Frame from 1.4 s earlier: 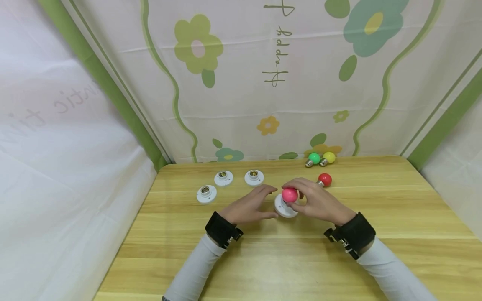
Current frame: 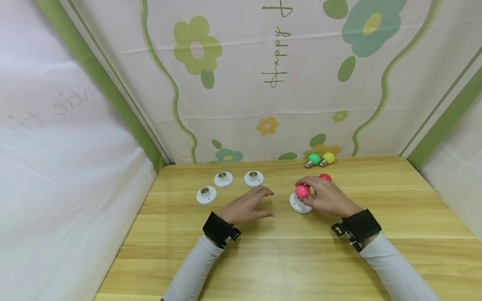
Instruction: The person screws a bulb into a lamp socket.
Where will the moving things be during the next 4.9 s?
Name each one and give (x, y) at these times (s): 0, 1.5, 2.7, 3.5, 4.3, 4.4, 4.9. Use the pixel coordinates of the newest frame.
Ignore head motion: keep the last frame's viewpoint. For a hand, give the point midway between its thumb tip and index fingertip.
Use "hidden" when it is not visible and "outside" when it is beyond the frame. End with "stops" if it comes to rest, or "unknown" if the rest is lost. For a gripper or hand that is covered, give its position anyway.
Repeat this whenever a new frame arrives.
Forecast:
left hand: (274, 205) (268, 196) (261, 177) (257, 175) stops
right hand: (300, 194) (302, 187) (320, 180) stops

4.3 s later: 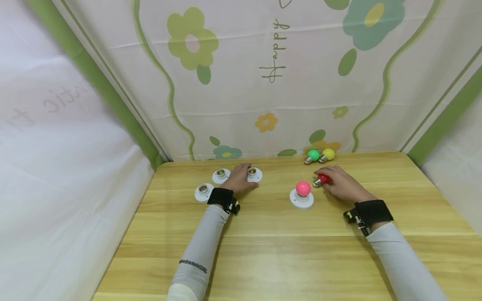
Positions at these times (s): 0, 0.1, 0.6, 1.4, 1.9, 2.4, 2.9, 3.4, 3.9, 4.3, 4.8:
red bulb: (323, 178) (323, 178) (323, 178) (325, 176) (325, 176) (323, 174) (320, 172) (316, 170) (311, 168) (306, 168) (303, 170)
white lamp socket: (254, 175) (254, 175) (254, 175) (252, 174) (252, 174) (254, 174) (257, 174) (260, 176) (263, 178) (265, 180) (266, 181)
left hand: (255, 174) (255, 175) (255, 175) (254, 175) (255, 175) (258, 175) (261, 176) (265, 178) (269, 181) (271, 183) (272, 184)
right hand: (321, 180) (321, 180) (321, 180) (322, 178) (323, 177) (321, 177) (318, 174) (313, 171) (308, 170) (306, 171) (302, 172)

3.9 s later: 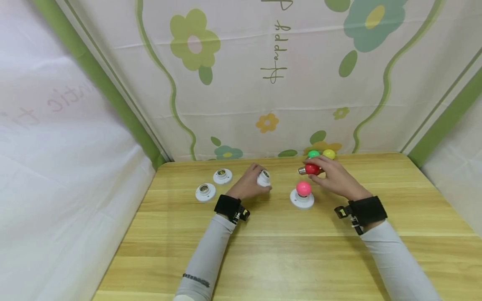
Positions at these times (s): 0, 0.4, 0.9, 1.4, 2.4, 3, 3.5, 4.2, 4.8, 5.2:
red bulb: (311, 169) (307, 169) (303, 170) (302, 173) (296, 178) (294, 179) stops
white lamp socket: (264, 178) (266, 180) (266, 181) (269, 183) (274, 187) (277, 189) stops
left hand: (269, 181) (272, 183) (273, 185) (275, 187) (281, 191) (284, 193) stops
right hand: (308, 170) (306, 171) (302, 173) (301, 176) (296, 179) (294, 181) (292, 184) stops

